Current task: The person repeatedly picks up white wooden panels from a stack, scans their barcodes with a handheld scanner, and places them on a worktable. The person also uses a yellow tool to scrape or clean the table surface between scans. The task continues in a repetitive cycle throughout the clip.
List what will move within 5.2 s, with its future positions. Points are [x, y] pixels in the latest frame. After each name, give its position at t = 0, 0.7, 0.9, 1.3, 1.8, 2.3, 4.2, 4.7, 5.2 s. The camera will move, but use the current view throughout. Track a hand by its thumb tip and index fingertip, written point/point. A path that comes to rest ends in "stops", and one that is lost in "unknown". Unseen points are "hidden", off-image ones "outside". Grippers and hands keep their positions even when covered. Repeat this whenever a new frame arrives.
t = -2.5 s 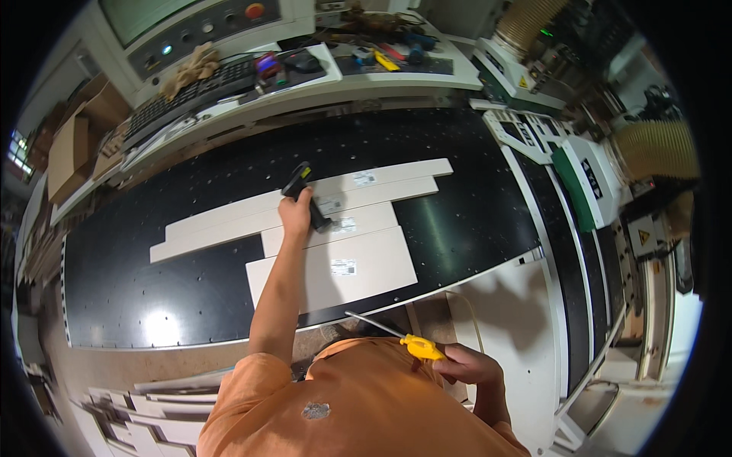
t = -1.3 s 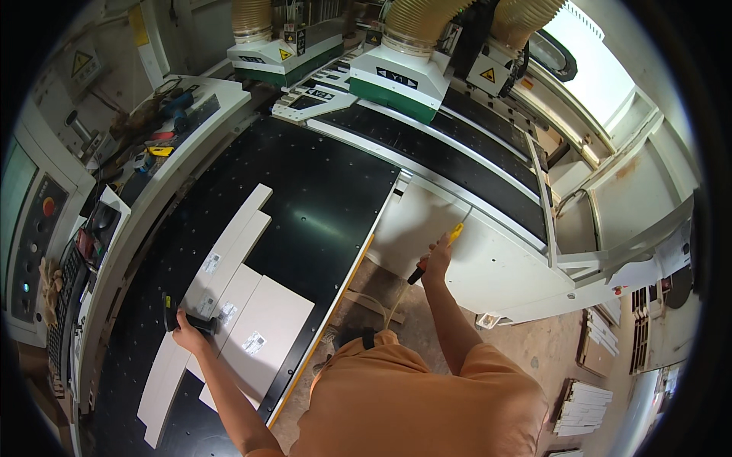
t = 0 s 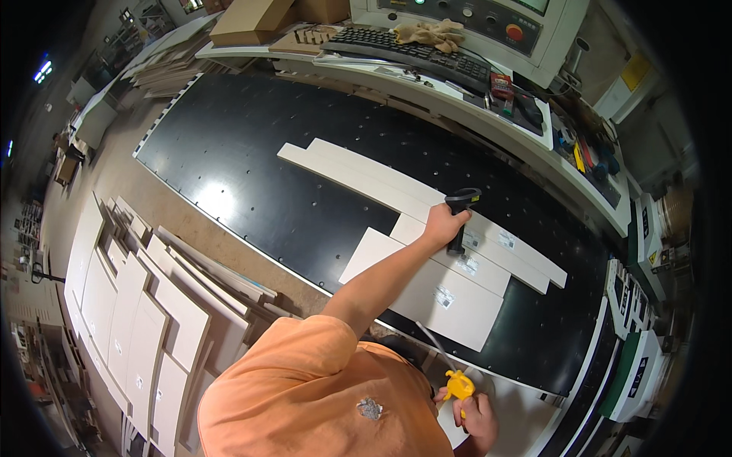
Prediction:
black handheld barcode scanner: [459, 214] [456, 212] [456, 211] [456, 208] [459, 209] [460, 249] stops
yellow air blow gun: [459, 385] [462, 382] [478, 364] [533, 367] [539, 383] [536, 371] [531, 368] [530, 368] [513, 370]
left hand: [468, 214]/[460, 220] [465, 213]/[453, 220] [464, 212]/[453, 219] [459, 206]/[450, 213] [460, 209]/[447, 216] [461, 170]/[451, 150] unknown
right hand: [473, 393]/[450, 395] [470, 392]/[451, 392] [485, 372]/[462, 372] [527, 373]/[514, 373] [530, 386]/[520, 383] [530, 376]/[518, 373] [524, 374]/[512, 372] [524, 374]/[513, 371] [508, 377]/[495, 377]

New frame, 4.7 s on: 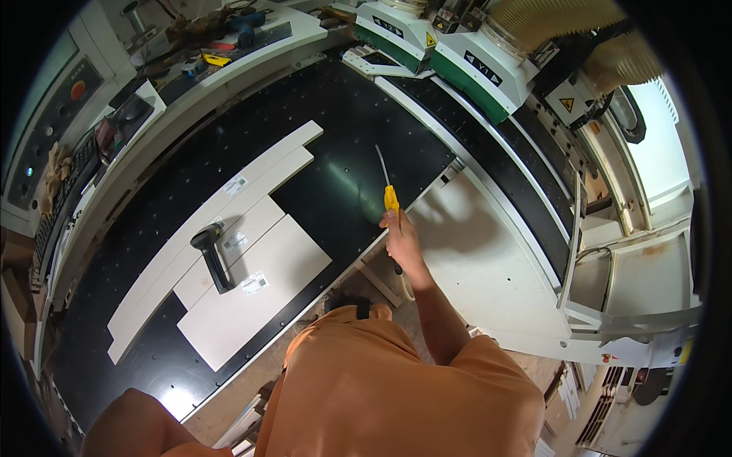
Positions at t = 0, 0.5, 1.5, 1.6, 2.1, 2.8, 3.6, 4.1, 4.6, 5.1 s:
black handheld barcode scanner: [212, 254] [212, 254] [170, 235] [172, 234] [171, 233] [170, 234] [170, 239] [187, 291] [257, 344] [225, 312]
yellow air blow gun: [391, 200] [385, 218] [411, 246] [402, 240] [371, 241] [426, 197] hidden hidden hidden hidden
narrow white strip with drilled holes: hidden hidden hidden hidden hidden hidden [282, 73] [282, 73] [233, 130] [254, 207]
right hand: [393, 210]/[387, 218] [388, 228]/[385, 239] [411, 258]/[402, 266] [403, 253]/[394, 266] [380, 251]/[377, 270] [423, 202]/[421, 209] [434, 181]/[435, 182] [227, 142]/[221, 128] [236, 137]/[221, 135] [238, 254]/[221, 250]

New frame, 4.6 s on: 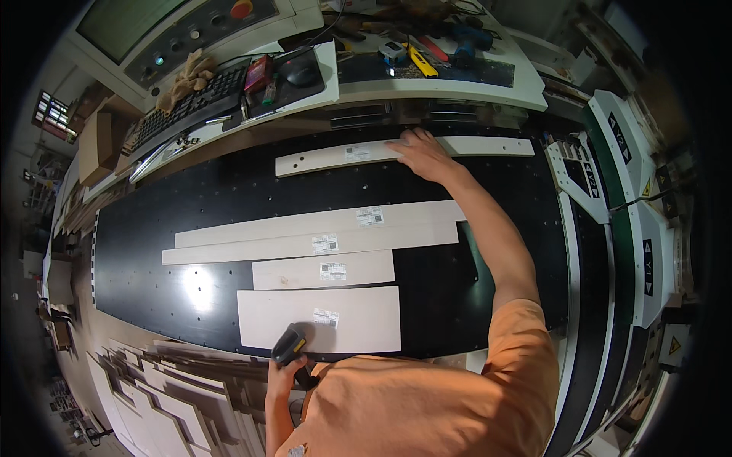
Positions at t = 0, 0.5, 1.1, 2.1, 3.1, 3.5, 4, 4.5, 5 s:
black handheld barcode scanner: [292, 352] [284, 320] [267, 315] [257, 312] outside outside outside outside outside
narrow white strip with drilled holes: [403, 150] [372, 272] [343, 313] [362, 314] outside outside outside outside outside
long narrow white strip: [320, 223] [320, 223] [355, 171] [443, 117] hidden hidden hidden hidden hidden
left hand: [302, 357]/[300, 346] [298, 327]/[300, 317] [274, 312]/[273, 307] [260, 310]/[268, 307] outside outside outside outside outside
right hand: [402, 158]/[388, 144] [330, 282]/[318, 266] [382, 177]/[379, 156] [430, 137]/[442, 125] [351, 393]/[338, 392] outside outside outside outside

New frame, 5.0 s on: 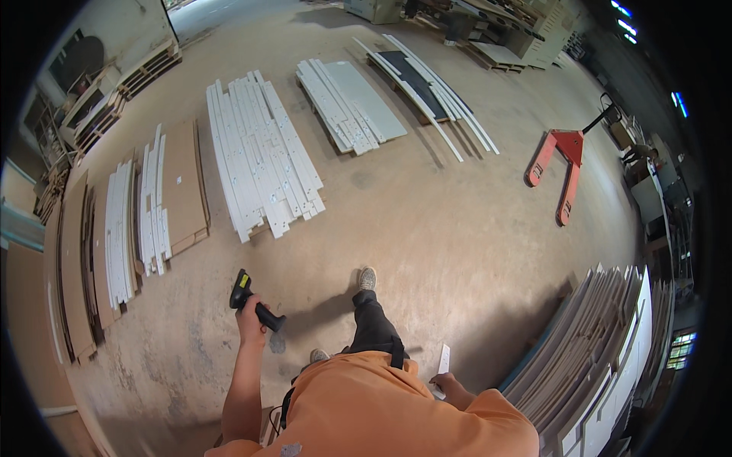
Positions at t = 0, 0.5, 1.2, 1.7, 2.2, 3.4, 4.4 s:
black handheld barcode scanner: [252, 300] [383, 187] [381, 78] [362, 79] [373, 81] [401, 92] [519, 370]
narrow white strip with drilled holes: [443, 366] [424, 263] [419, 144] [371, 89] [347, 71] hidden hidden
left hand: [257, 297]/[259, 301] [392, 186]/[390, 196] [385, 75]/[386, 82] [362, 79]/[368, 80] [374, 82]/[378, 83] [409, 91]/[408, 98] [518, 377]/[510, 371]
right hand: [426, 380]/[432, 383] [430, 289]/[440, 292] [433, 165]/[442, 164] [388, 105]/[392, 103] [356, 87]/[361, 84] [424, 207]/[426, 213] [371, 361]/[369, 356]

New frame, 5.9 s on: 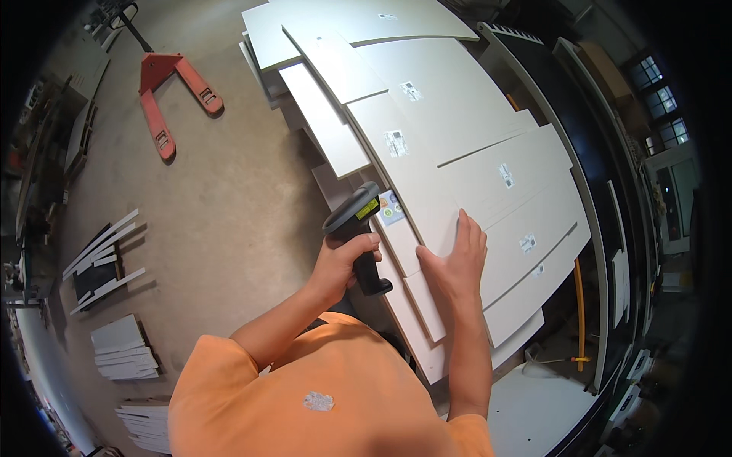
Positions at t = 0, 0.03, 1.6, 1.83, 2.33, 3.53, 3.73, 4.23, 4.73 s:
black handheld barcode scanner: [358, 232] [354, 224] [445, 380] [462, 405] [515, 376] [601, 347] [607, 328] [607, 296] [602, 297]
short white labelled panel: [414, 189] [416, 192] [530, 225] [532, 232] [565, 303] [600, 343] [600, 327] [597, 330] [599, 305]
short white labelled panel: hidden hidden [511, 226] [520, 225] [531, 239] [531, 239] [531, 239] [531, 239] hidden
left hand: [370, 234]/[372, 239] [365, 227]/[367, 233] [451, 386]/[445, 384] [466, 410]/[463, 404] [512, 391]/[512, 382] [595, 360]/[596, 352] [602, 340]/[604, 333] [607, 303]/[605, 298] [601, 305]/[598, 301]
right hand: [425, 251]/[464, 213] [428, 255]/[465, 218] [505, 266]/[534, 242] [503, 259]/[528, 243] [544, 343]/[572, 324] [576, 384]/[600, 379] [578, 361]/[591, 356] [598, 338]/[594, 335] [596, 314]/[593, 307]

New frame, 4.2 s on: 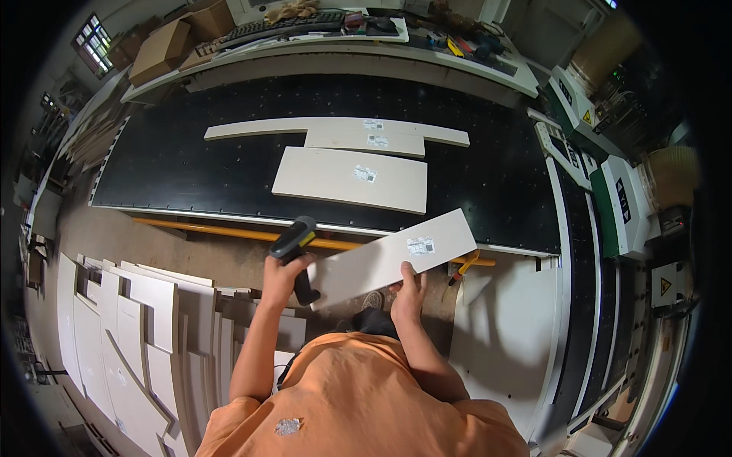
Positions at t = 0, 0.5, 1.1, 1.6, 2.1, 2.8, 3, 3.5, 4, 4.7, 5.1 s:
black handheld barcode scanner: [296, 251] [319, 242] [315, 189] [366, 117] [380, 125] [383, 127] [384, 127] [385, 129] [375, 127] stops
yellow air blow gun: [467, 264] [467, 264] [457, 278] [499, 277] [457, 206] [518, 254] [439, 224] [423, 223] [498, 250] [523, 262] [510, 232]
short white labelled panel: [395, 256] [357, 228] [372, 220] stops
left hand: [308, 258]/[309, 248] [327, 253]/[326, 249] [318, 200]/[322, 194] [373, 115]/[370, 123] [385, 123]/[381, 130] [389, 124]/[387, 130] [391, 123]/[386, 129] [392, 124]/[387, 129] [381, 122]/[380, 127] stops
right hand: [409, 264]/[411, 257] [369, 242]/[359, 238] [445, 291]/[453, 290] [484, 283]/[482, 283] [461, 257]/[458, 258] [505, 279]/[499, 289] [454, 260]/[444, 262] [439, 268]/[432, 277] [495, 277]/[473, 280] [514, 286]/[498, 278] [503, 258]/[486, 255]

